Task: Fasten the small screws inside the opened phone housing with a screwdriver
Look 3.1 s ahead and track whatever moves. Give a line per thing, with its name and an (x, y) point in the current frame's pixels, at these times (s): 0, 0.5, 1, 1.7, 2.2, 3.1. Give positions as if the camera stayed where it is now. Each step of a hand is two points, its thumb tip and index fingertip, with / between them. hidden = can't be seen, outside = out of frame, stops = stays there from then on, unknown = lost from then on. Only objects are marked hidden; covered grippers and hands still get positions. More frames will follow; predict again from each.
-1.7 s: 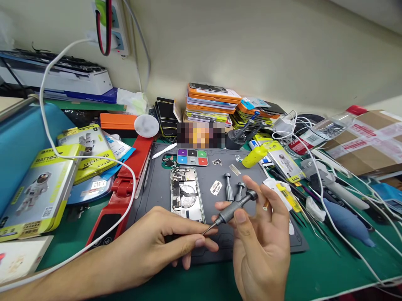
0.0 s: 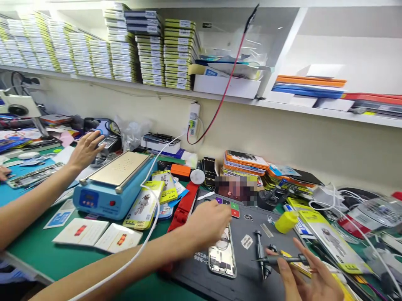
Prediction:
gray precision screwdriver: (280, 260) (289, 268) stops
slim cigarette with gold filter: (311, 269) (326, 282) stops
left hand: (227, 221)/(225, 221) (222, 201)/(223, 194) (225, 196)/(228, 194) (218, 201)/(223, 195) (219, 201)/(220, 195) (220, 203)/(222, 197)
right hand: (276, 250)/(291, 238) (293, 264)/(313, 259) (294, 266)/(313, 260) (295, 265)/(312, 257) stops

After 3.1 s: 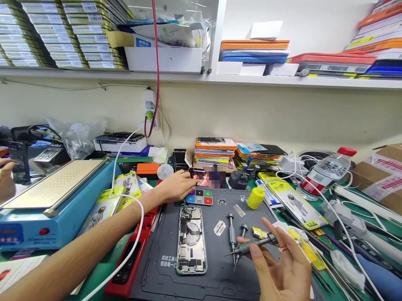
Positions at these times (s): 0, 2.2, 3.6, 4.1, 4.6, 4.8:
gray precision screwdriver: (250, 247) (247, 244) (239, 195) (246, 216) (253, 237) (253, 238)
slim cigarette with gold filter: (283, 249) hidden hidden hidden (292, 237) (292, 239)
left hand: (193, 192)/(195, 185) (197, 193)/(200, 185) (187, 211)/(187, 210) (201, 193)/(200, 190) (206, 269)/(214, 278) (203, 296)/outside
right hand: (255, 241)/(274, 225) (248, 243)/(271, 226) (235, 194)/(247, 176) unknown

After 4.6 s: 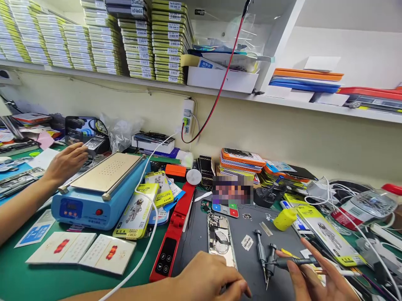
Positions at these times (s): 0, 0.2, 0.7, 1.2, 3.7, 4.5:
gray precision screwdriver: (290, 263) (293, 264) (291, 265) (293, 272) (254, 195) (263, 274)
slim cigarette with gold filter: (338, 272) (341, 274) (336, 273) (344, 280) hidden hidden
left hand: (242, 284)/(248, 296) outside outside outside (227, 296)/outside (217, 284)/outside
right hand: (284, 254)/(297, 239) (289, 257)/(303, 242) (292, 264)/(308, 247) (297, 271)/(308, 248) (257, 194)/(262, 190) (257, 265)/(264, 246)

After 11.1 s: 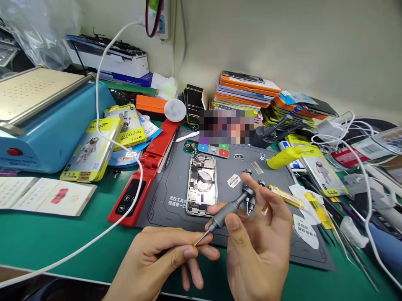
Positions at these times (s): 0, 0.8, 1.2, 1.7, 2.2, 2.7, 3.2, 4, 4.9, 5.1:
gray precision screwdriver: (225, 214) (216, 196) (211, 195) (208, 195) (206, 195) (208, 196) (211, 192) hidden (208, 189) (211, 192)
slim cigarette with gold filter: (265, 209) (254, 205) (247, 203) (247, 200) (247, 197) (249, 195) (247, 186) hidden (241, 190) (249, 194)
left hand: (199, 243)/(214, 237) (200, 230)/(205, 206) (199, 231)/(205, 206) (201, 231)/(207, 207) (206, 230)/(210, 209) (213, 227)/(208, 203) (212, 221)/(209, 210) (189, 232)/(200, 225) (201, 239)/(209, 211) (202, 237)/(209, 211)
right hand: (233, 209)/(262, 190) (217, 194)/(221, 182) (211, 197)/(209, 178) (216, 205)/(213, 184) (215, 204)/(210, 179) (215, 197)/(219, 171) (212, 198)/(221, 174) (222, 207)/(214, 178) (216, 202)/(213, 173) (212, 200)/(216, 173)

